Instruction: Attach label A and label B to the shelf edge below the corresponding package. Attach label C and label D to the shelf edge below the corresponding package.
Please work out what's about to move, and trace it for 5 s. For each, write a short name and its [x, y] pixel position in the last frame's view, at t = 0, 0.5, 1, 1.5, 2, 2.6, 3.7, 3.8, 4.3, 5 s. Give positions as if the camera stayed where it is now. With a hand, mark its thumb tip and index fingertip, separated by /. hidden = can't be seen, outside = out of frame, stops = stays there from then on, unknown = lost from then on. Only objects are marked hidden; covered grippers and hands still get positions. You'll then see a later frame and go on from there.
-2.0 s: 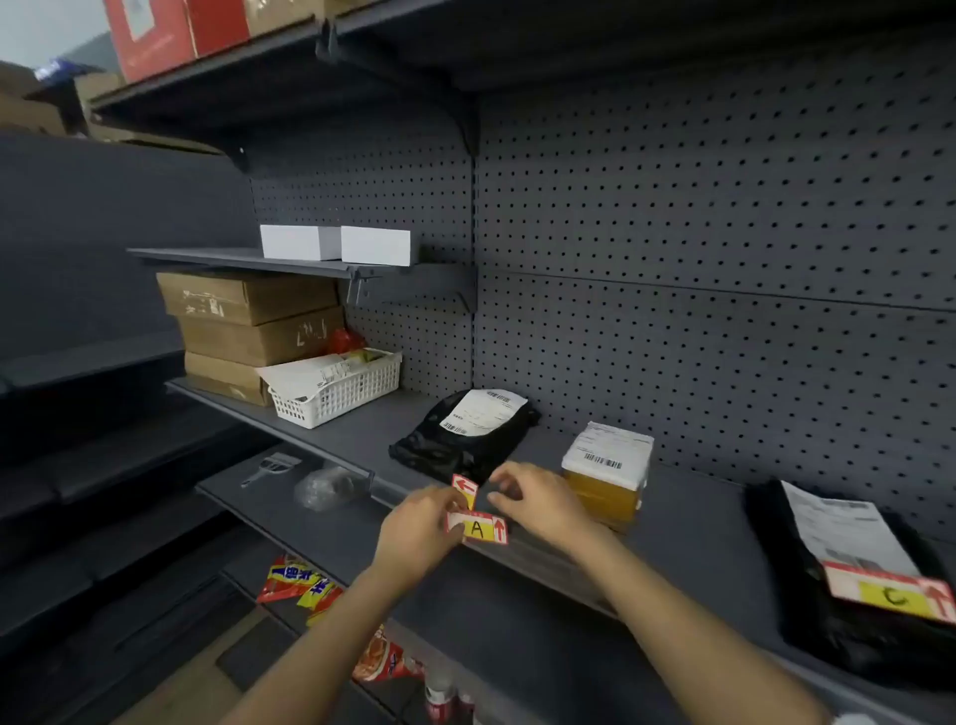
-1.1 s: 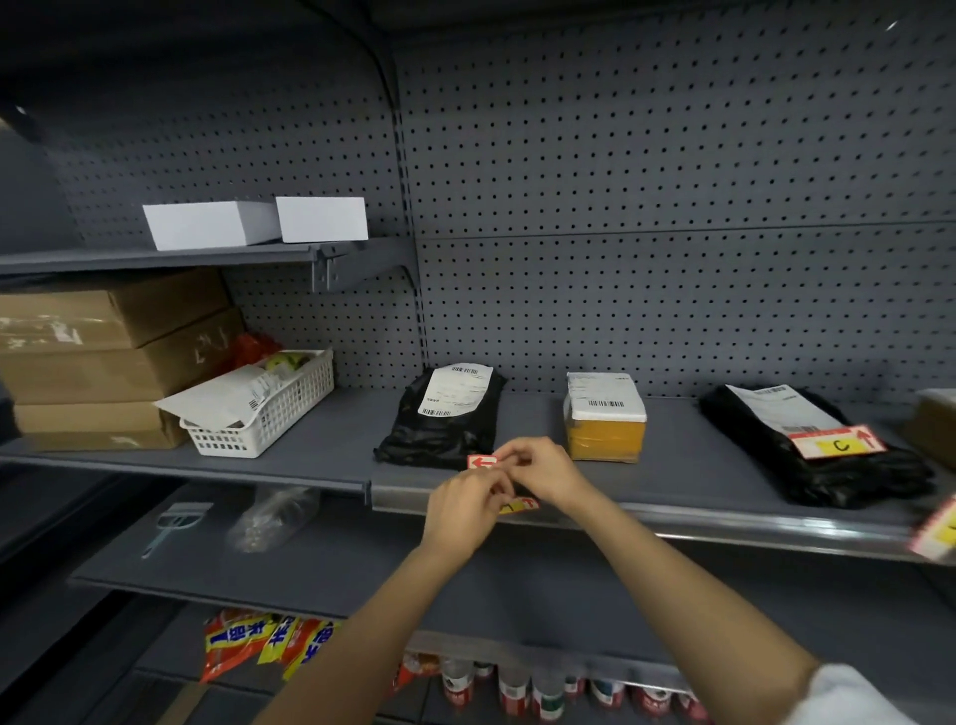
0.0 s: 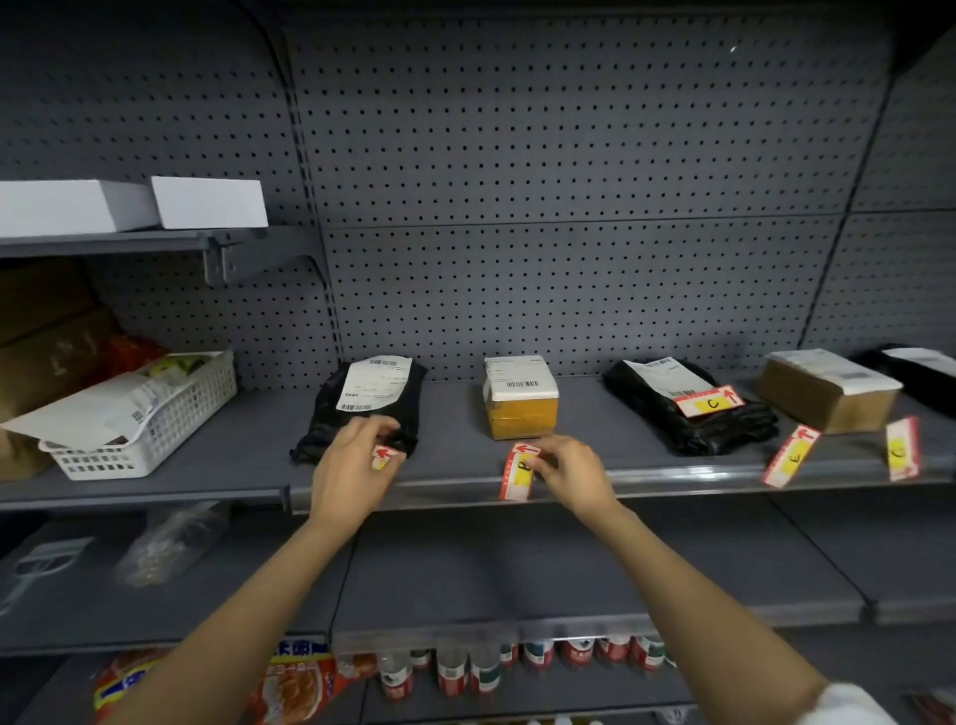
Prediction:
red and yellow label C: [710, 401] [710, 401] [710, 401] [707, 402] [701, 383] [760, 442] [728, 460] stops
red and yellow label E: [792, 456] [792, 456] [792, 456] [792, 456] [792, 456] [792, 456] [792, 456] [792, 456] [804, 444] outside
left hand: [400, 458]/[397, 431] [575, 445]/[579, 424] [739, 431]/[741, 409] [704, 406]/[690, 376] [704, 383]/[706, 378] [743, 495]/[732, 467] [738, 492]/[731, 468] [753, 488]/[746, 466] [830, 468]/[822, 445] [903, 451]/[907, 429]
right hand: [527, 460]/[525, 455] [630, 449]/[628, 432] [848, 434]/[835, 421] [742, 391]/[734, 383] [726, 372]/[721, 354] [789, 437]/[782, 429] [774, 451]/[768, 406] [795, 451]/[793, 406] [820, 439]/[822, 441] outside

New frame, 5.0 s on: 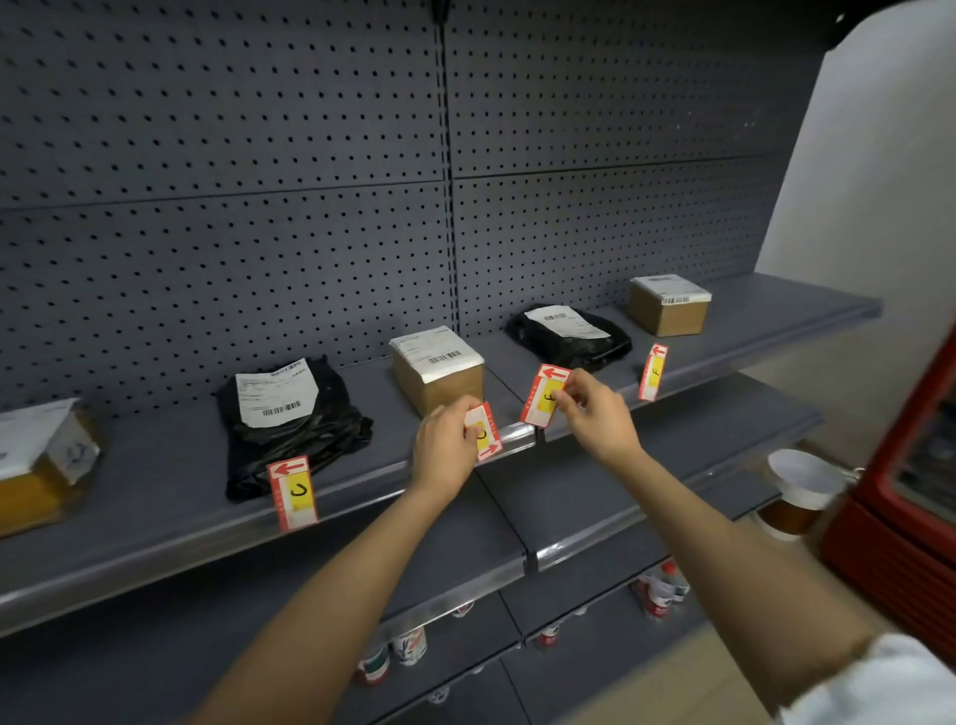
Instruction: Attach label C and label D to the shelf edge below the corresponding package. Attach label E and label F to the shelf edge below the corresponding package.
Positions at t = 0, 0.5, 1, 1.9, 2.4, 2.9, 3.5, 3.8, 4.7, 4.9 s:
red and yellow label E: [545, 395] [590, 384] [665, 363] [627, 365] [624, 380] [622, 381] [622, 381] [622, 381] hidden hidden
red and yellow label F: [653, 372] [653, 372] [653, 372] [653, 372] [653, 372] [694, 359] [751, 343] [763, 336] hidden hidden
left hand: [475, 431]/[478, 407] [525, 393]/[519, 366] [638, 387]/[631, 364] [627, 415]/[622, 404] [642, 403]/[639, 394] [699, 394]/[697, 381] [743, 363]/[738, 349] [729, 377]/[723, 362] outside unknown
right hand: [555, 392]/[559, 391] [603, 380]/[607, 380] [683, 356]/[682, 356] [644, 356]/[648, 359] [661, 351]/[665, 333] [701, 349]/[697, 350] [755, 326]/[743, 325] [743, 339]/[737, 302] outside outside

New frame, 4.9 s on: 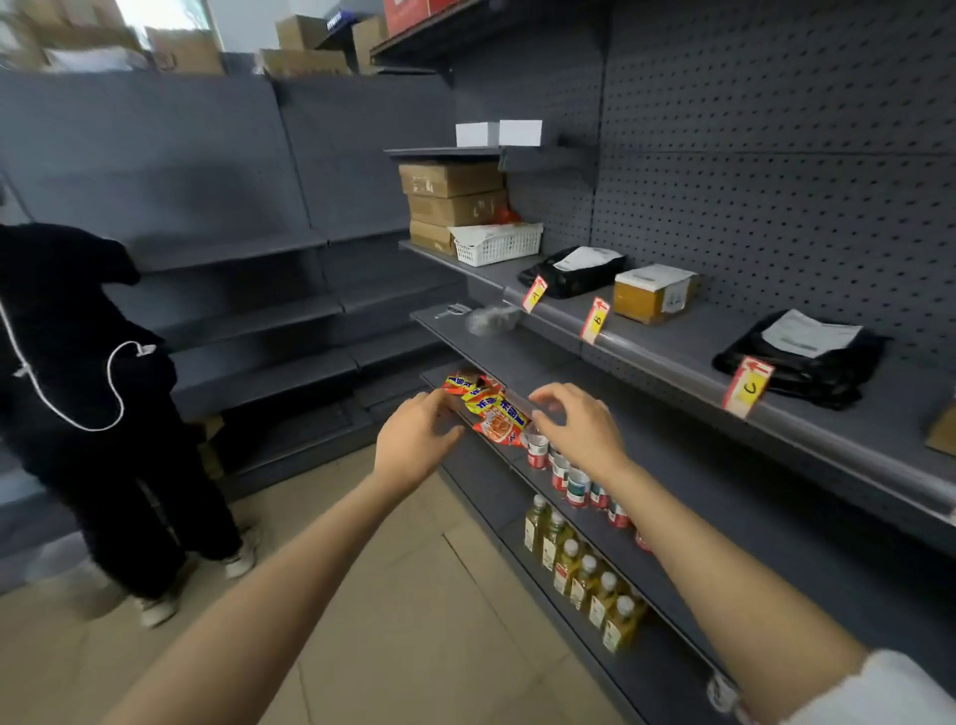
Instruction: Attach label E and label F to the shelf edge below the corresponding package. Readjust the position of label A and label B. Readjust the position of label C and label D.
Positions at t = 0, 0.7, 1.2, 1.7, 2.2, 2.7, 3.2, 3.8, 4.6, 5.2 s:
left hand: [461, 426]/[455, 411] [483, 290]/[487, 286] [534, 289]/[535, 285] [520, 288]/[525, 286] [508, 295]/[518, 288] [546, 303]/[551, 296] [582, 325]/[590, 316] [574, 320]/[585, 315] [597, 314]/[608, 305] [714, 383]/[729, 370]
right hand: [536, 414]/[532, 402] [528, 283]/[527, 269] [539, 274]/[538, 275] [530, 288]/[529, 288] [532, 302]/[534, 300] [567, 293]/[571, 285] [613, 317]/[609, 312] [605, 326]/[602, 323] [644, 335]/[653, 324] [765, 373]/[771, 376]

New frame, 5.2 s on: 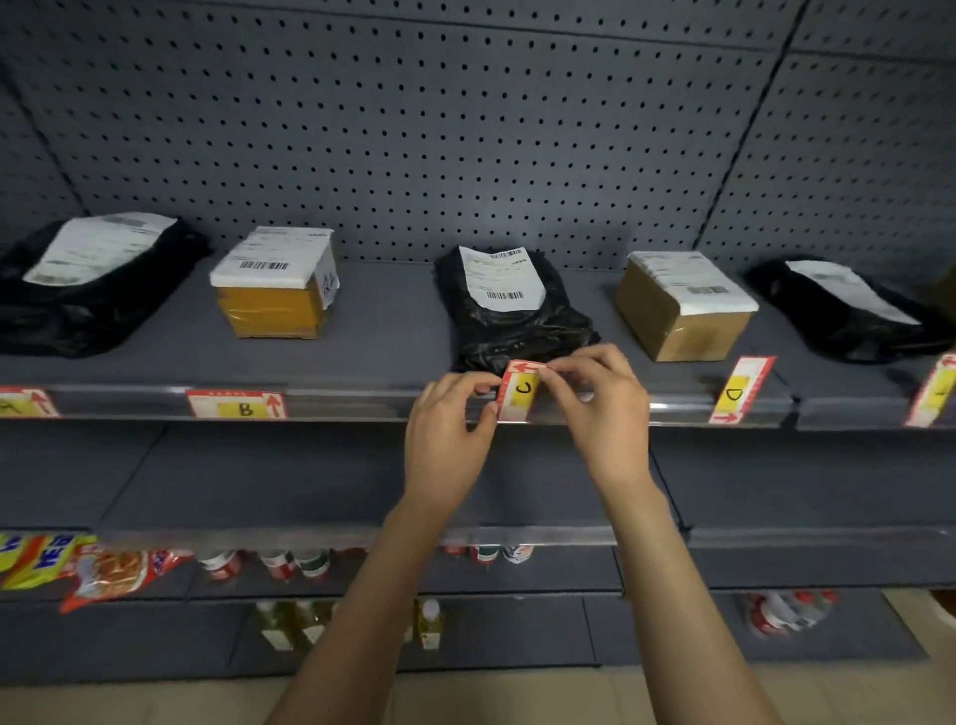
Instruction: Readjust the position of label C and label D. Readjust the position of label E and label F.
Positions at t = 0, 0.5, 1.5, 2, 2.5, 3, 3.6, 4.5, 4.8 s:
red and yellow label C: [518, 390] [528, 397] [540, 411] stops
red and yellow label D: [741, 390] [741, 390] [741, 390] [736, 389] [690, 403] [687, 412] [731, 413] stops
red and yellow label E: [935, 390] [935, 390] [935, 390] [935, 390] [935, 390] [935, 390] [935, 390] outside [923, 408]
left hand: [491, 405]/[498, 380] [499, 411]/[512, 382] [553, 414]/[574, 391] [769, 375]/[777, 333] [688, 377]/[691, 375] [652, 417]/[668, 417] [749, 381]/[761, 360] outside [932, 402]/[944, 395]
right hand: [545, 368]/[548, 366] [564, 399]/[571, 394] [670, 398]/[670, 363] [777, 393]/[787, 351] [726, 404]/[721, 384] [730, 412]/[724, 397] [855, 420]/[860, 389] outside outside

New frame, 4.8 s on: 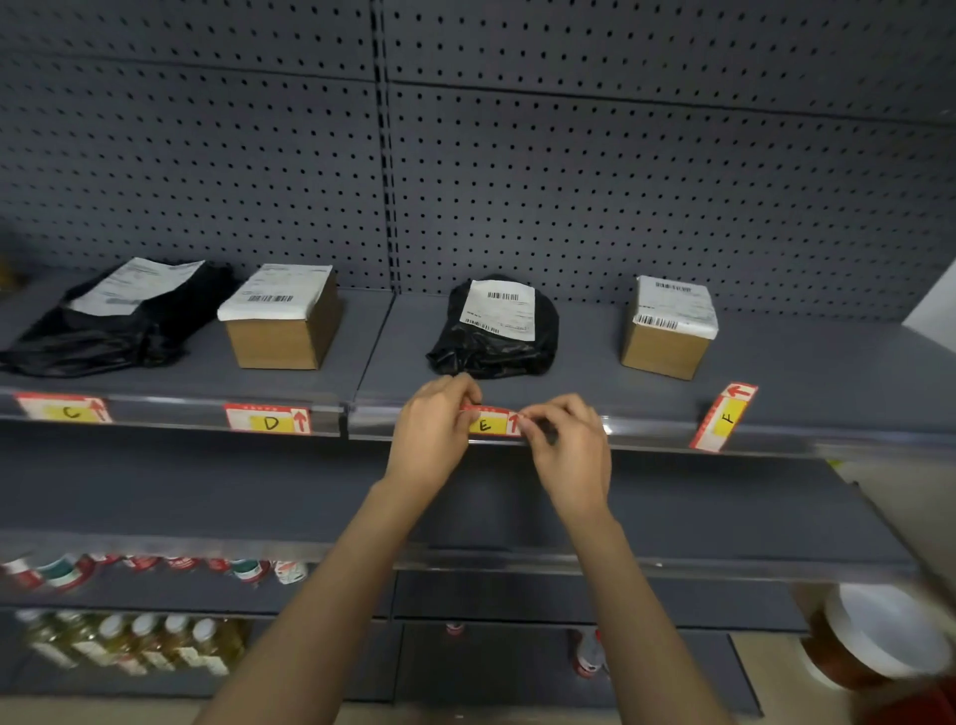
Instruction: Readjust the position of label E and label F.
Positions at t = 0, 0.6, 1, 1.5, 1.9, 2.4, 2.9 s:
red and yellow label F: [724, 417] [724, 417] [724, 417] [744, 411] [703, 424] [703, 437] [702, 440]
left hand: [469, 414]/[476, 407] [450, 421]/[464, 406] [645, 412]/[651, 379] [759, 414]/[750, 415] [699, 419]/[710, 412] [696, 432]/[710, 418] [688, 446]/[697, 421]
right hand: [522, 419]/[523, 418] [528, 441]/[521, 416] [680, 454]/[681, 424] [796, 429]/[794, 400] [735, 416]/[732, 412] [736, 436]/[736, 424] [742, 436]/[742, 428]

